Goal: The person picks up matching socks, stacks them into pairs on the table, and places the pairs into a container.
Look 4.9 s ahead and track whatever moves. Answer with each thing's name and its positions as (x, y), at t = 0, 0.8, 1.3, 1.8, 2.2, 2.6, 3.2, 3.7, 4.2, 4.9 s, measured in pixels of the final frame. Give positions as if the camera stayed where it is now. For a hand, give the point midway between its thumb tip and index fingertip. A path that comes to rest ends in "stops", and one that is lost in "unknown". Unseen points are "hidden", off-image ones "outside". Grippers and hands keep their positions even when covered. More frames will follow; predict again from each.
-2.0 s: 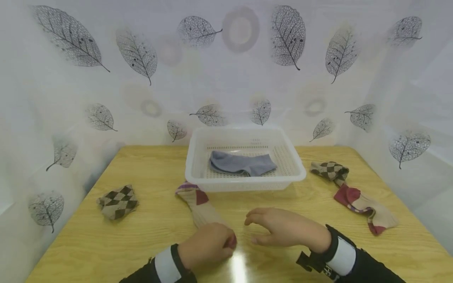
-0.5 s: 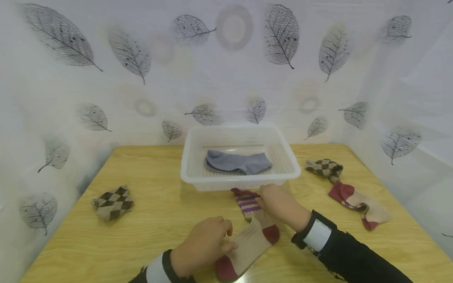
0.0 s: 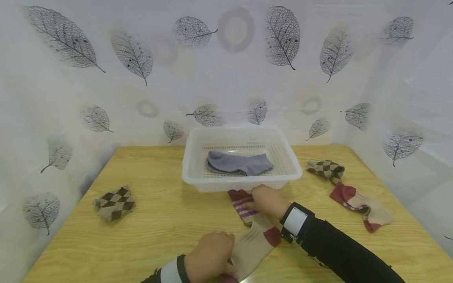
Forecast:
beige sock with purple stripes: (256, 235) (246, 229) (244, 230) (242, 214) (242, 216) (242, 214) (244, 214) (246, 214) (242, 216) (242, 216)
beige sock with purple stripes: (363, 204) (363, 204) (363, 204) (363, 204) (363, 204) (363, 204) (363, 204) (363, 204) (345, 197) (322, 188)
left hand: (233, 266) (205, 227) (196, 223) (193, 210) (213, 216) (220, 219) (220, 218) (219, 219) (210, 219) (210, 222)
right hand: (249, 206) (283, 224) (289, 211) (291, 206) (269, 216) (263, 219) (265, 216) (271, 217) (334, 196) (327, 193)

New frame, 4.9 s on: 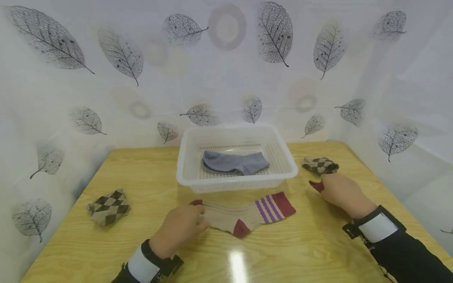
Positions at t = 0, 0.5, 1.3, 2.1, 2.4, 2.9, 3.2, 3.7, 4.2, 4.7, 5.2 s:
beige sock with purple stripes: (317, 186) (263, 194) (269, 206) (255, 209) (255, 215) (251, 218) (251, 218) (251, 214) (242, 228) (244, 234) (245, 234)
left hand: (205, 223) (205, 226) (219, 220) (239, 205) (211, 210) (207, 219) (206, 221) (210, 198) (241, 208) (221, 242) (223, 253)
right hand: (322, 191) (286, 178) (292, 200) (257, 203) (284, 195) (295, 207) (298, 210) (285, 199) (236, 257) (249, 213) (242, 214)

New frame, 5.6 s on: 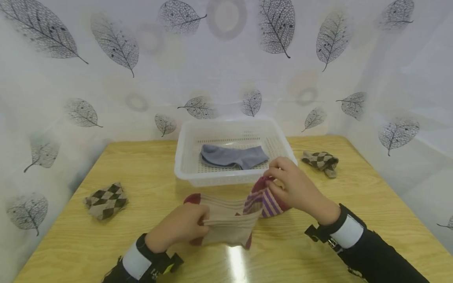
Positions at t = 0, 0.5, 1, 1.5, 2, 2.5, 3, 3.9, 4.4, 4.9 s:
beige sock with purple stripes: (241, 222) (234, 210) (234, 209) (234, 206) (238, 200) (238, 209) (238, 209) (237, 210) (236, 211) (238, 221)
left hand: (205, 228) (194, 211) (192, 207) (189, 204) (188, 192) (193, 197) (192, 199) (192, 196) (192, 205) (197, 209)
right hand: (266, 181) (286, 196) (278, 205) (284, 193) (287, 184) (282, 195) (286, 192) (282, 195) (282, 200) (278, 200)

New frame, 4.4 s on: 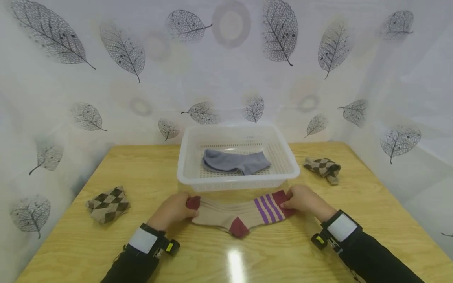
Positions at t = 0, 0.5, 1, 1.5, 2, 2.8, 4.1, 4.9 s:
beige sock with purple stripes: (239, 216) (240, 226) (238, 221) (239, 197) (236, 155) (235, 161) stops
left hand: (194, 209) (199, 213) (196, 204) (187, 189) (188, 145) (200, 146) (205, 151) (188, 153)
right hand: (285, 206) (280, 206) (283, 193) (292, 176) (287, 139) (272, 142) (267, 164) (262, 165)

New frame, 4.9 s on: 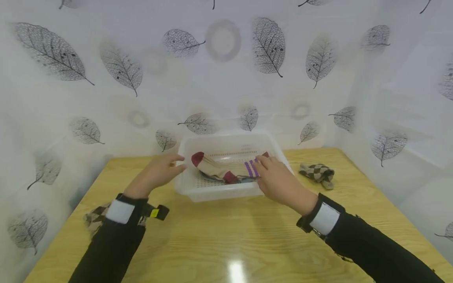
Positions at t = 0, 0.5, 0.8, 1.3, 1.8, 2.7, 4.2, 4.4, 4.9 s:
brown argyle sock: (96, 218) (113, 219) (114, 215) (148, 217) (214, 217) (223, 215) (222, 228) (222, 229) (228, 225)
left hand: (184, 162) (115, 200) (110, 215) (144, 216) (205, 228) (207, 224) (185, 227) (186, 225) (212, 211)
right hand: (256, 171) (268, 193) (267, 202) (268, 207) (261, 217) (240, 215) (262, 218) (262, 220) (242, 220)

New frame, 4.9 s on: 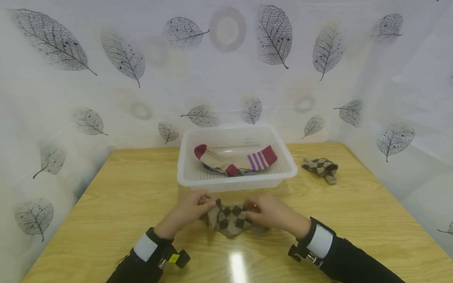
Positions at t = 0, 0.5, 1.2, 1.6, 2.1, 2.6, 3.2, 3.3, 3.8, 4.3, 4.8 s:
brown argyle sock: (231, 219) (235, 219) (233, 215) (237, 202) (238, 190) (244, 198) (240, 218) (237, 218) (235, 216) (236, 215) (239, 215)
brown argyle sock: (322, 167) (322, 167) (322, 167) (322, 167) (322, 167) (322, 167) (322, 167) (322, 167) (322, 167) (322, 167) (309, 164)
left hand: (215, 203) (228, 215) (219, 213) (231, 211) (230, 203) (205, 203) (206, 215) (204, 218) (203, 220) stops
right hand: (245, 213) (236, 209) (235, 205) (245, 184) (258, 176) (276, 182) (277, 204) (271, 211) (261, 225) (265, 219) (315, 167)

